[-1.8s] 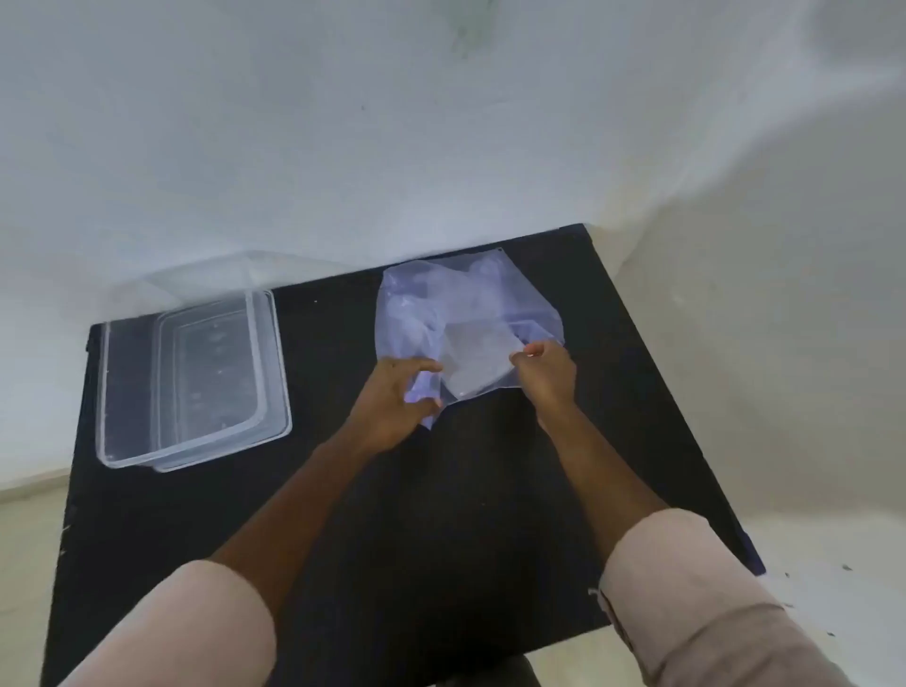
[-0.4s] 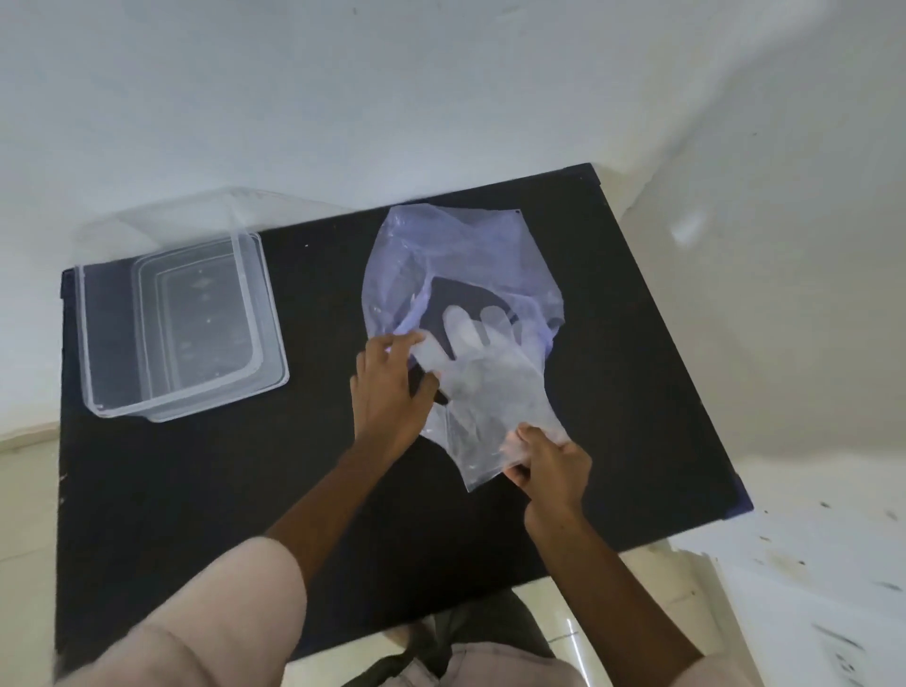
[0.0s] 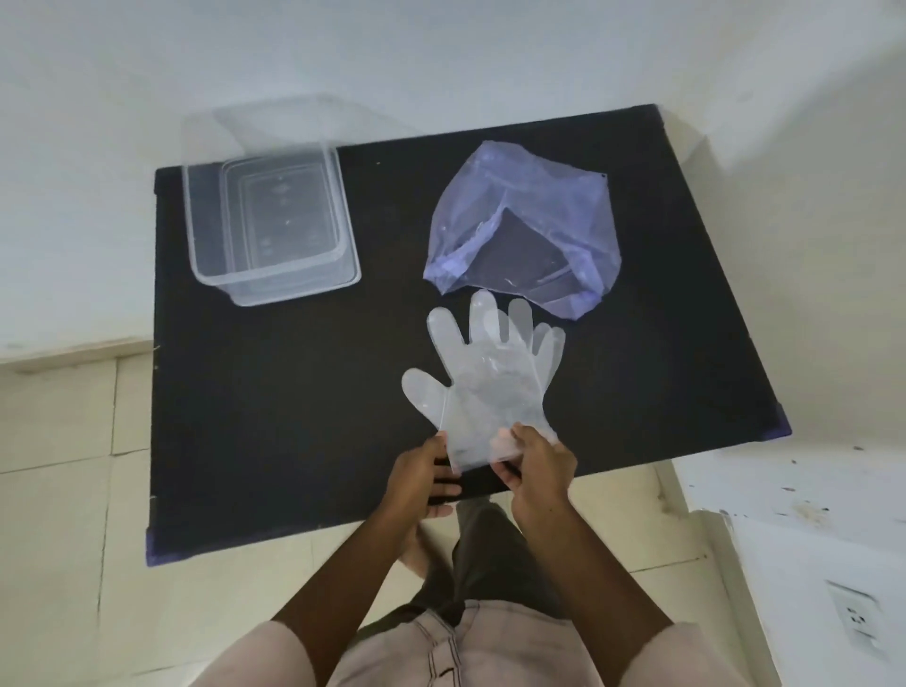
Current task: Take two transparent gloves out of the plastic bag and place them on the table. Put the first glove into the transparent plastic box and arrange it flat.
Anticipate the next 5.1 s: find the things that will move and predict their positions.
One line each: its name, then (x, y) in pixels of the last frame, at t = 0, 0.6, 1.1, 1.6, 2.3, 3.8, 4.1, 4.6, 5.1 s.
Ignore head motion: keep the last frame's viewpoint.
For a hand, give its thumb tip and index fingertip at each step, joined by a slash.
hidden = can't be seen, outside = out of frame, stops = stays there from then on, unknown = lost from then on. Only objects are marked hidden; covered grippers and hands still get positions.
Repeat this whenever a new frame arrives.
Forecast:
transparent plastic glove: (484, 390) (425, 417) (423, 415) (424, 415) (422, 417) (421, 416) (423, 417) (419, 411) (421, 407)
transparent plastic glove: (498, 392) (441, 420) (438, 419) (439, 417) (438, 423) (439, 419) (436, 423) (428, 430) (427, 435)
left hand: (441, 437)/(455, 454) (368, 462)/(395, 482) (377, 487)/(387, 482) (381, 484)/(388, 479) (383, 488)/(382, 474) (400, 550)/(388, 499) (400, 539)/(388, 482) (405, 524)/(399, 466) (427, 517)/(408, 454)
right hand: (512, 426)/(521, 424) (428, 490)/(425, 464) (376, 486)/(400, 470) (383, 485)/(398, 472) (405, 466)/(414, 474) (385, 476)/(403, 465) (390, 471)/(403, 467) (415, 442)/(426, 441) (417, 441)/(431, 431)

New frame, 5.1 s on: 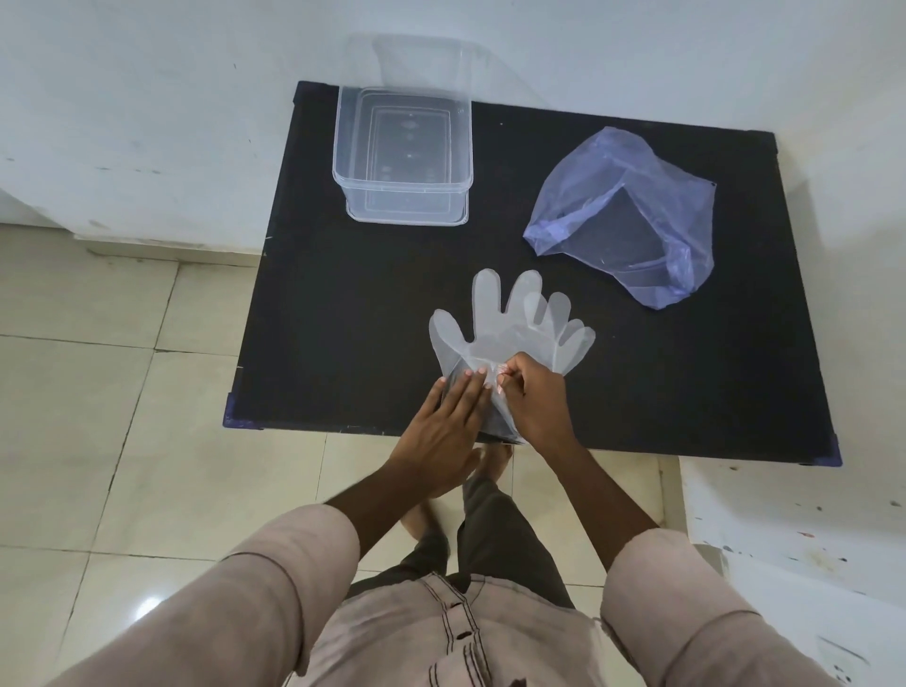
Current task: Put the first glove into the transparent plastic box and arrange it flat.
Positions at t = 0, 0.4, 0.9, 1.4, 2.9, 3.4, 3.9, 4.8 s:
transparent plastic glove: (507, 344) (508, 341) (556, 324) (619, 247) (589, 251) (558, 232) (584, 231) (552, 276)
left hand: (491, 444)/(487, 382) (488, 446)/(473, 387) (488, 448)/(471, 389) (487, 455)/(471, 394) (571, 208)/(575, 199) (489, 209)/(498, 202) (551, 267)/(548, 223) (505, 215)/(508, 225)
right hand: (498, 373)/(508, 370) (500, 364)/(509, 363) (586, 282)/(582, 285) (673, 173)/(675, 175) (655, 246)/(664, 221) (663, 194)/(655, 195) (663, 175)/(661, 172) (633, 202)/(627, 207)

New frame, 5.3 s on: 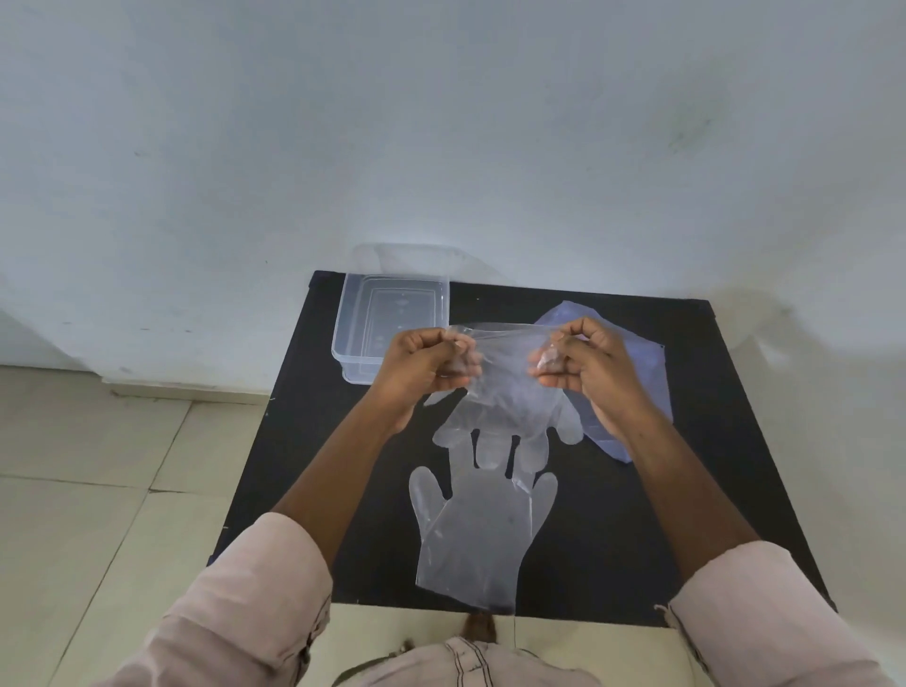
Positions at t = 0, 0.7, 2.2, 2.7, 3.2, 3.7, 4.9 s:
transparent plastic glove: (505, 385) (457, 337) (393, 300) (391, 288) (383, 216) (377, 197) (377, 292)
left hand: (464, 343)/(474, 347) (416, 277)/(424, 290) (367, 309)/(368, 319) (367, 283)/(368, 290) (353, 182)/(359, 189) (350, 166)/(354, 174) (354, 267)/(358, 274)
right hand: (555, 336)/(551, 343) (492, 290)/(481, 299) (422, 316)/(424, 323) (426, 290)/(428, 294) (421, 180)/(409, 185) (420, 171)/(413, 176) (413, 274)/(400, 277)

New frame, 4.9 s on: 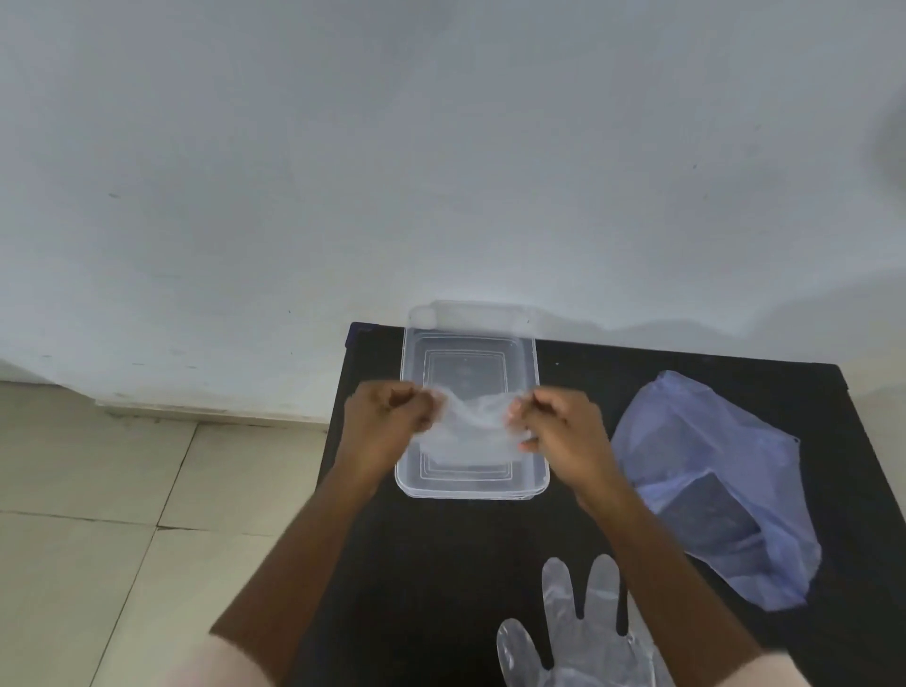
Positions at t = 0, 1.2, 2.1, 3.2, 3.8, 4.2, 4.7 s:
transparent plastic glove: (473, 428) (483, 433) (473, 337) (471, 426) (464, 420) (462, 422) (470, 420)
left hand: (438, 386)/(442, 396) (439, 383)/(447, 398) (441, 374)/(440, 381) (462, 436)/(452, 407) (465, 471)/(464, 450) (468, 476)/(461, 458) (468, 478)/(463, 464)
right hand: (521, 398)/(508, 410) (542, 392)/(530, 393) (518, 378)/(515, 382) (501, 436)/(514, 417) (462, 418)/(475, 408) (464, 416)/(474, 410) (471, 349)/(476, 356)

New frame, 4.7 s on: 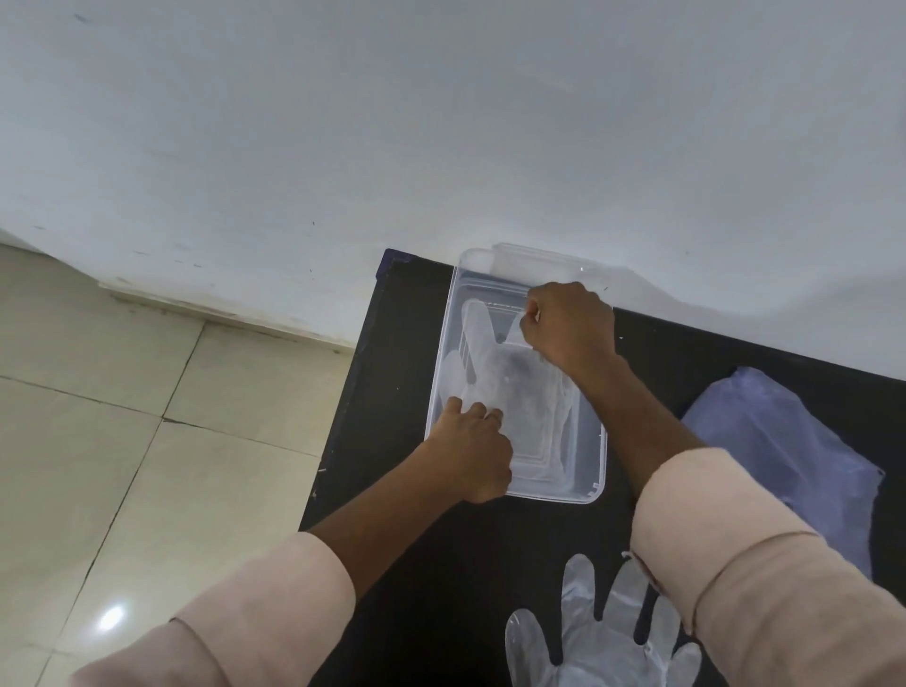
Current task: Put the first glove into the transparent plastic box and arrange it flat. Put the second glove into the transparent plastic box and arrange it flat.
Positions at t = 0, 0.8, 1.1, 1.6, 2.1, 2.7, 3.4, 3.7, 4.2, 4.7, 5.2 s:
transparent plastic glove: (602, 654) (602, 654) (602, 654) (602, 654) (602, 654) (574, 640) (589, 657) (595, 664) outside outside outside
left hand: (506, 463)/(498, 441) (517, 454)/(518, 422) (556, 408)/(564, 396) (747, 565)/(748, 550) outside/(676, 670) outside outside outside outside outside outside
right hand: (532, 310)/(535, 319) (599, 334)/(593, 318) (622, 426)/(618, 415) (755, 583)/(747, 576) outside outside outside outside outside outside outside

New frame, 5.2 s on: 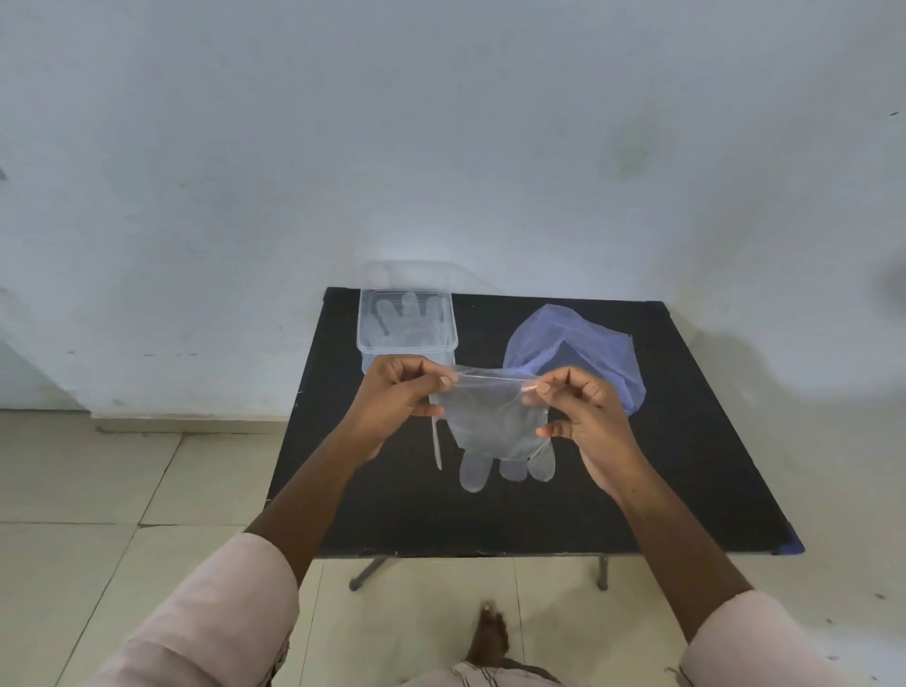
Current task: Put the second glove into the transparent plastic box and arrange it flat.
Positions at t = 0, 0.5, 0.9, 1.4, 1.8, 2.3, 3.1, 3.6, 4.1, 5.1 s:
transparent plastic glove: (495, 421) (475, 418) (451, 403) (422, 316) (409, 256) (402, 217) (413, 321) (412, 329) (410, 331) (410, 339)
left hand: (448, 377)/(457, 381) (425, 352)/(434, 357) (402, 319)/(409, 333) (384, 253)/(391, 257) (379, 206)/(381, 209) (378, 231)/(379, 238) (387, 318)/(385, 324) (393, 330)/(382, 338) (358, 280)/(357, 280) (356, 262)/(359, 261)
right hand: (542, 382)/(536, 388) (523, 363)/(517, 371) (492, 328)/(487, 335) (456, 254)/(449, 252) (437, 207)/(432, 204) (438, 227)/(436, 229) (441, 322)/(441, 321) (433, 337)/(441, 336) (391, 294)/(396, 297) (388, 313)/(385, 315)

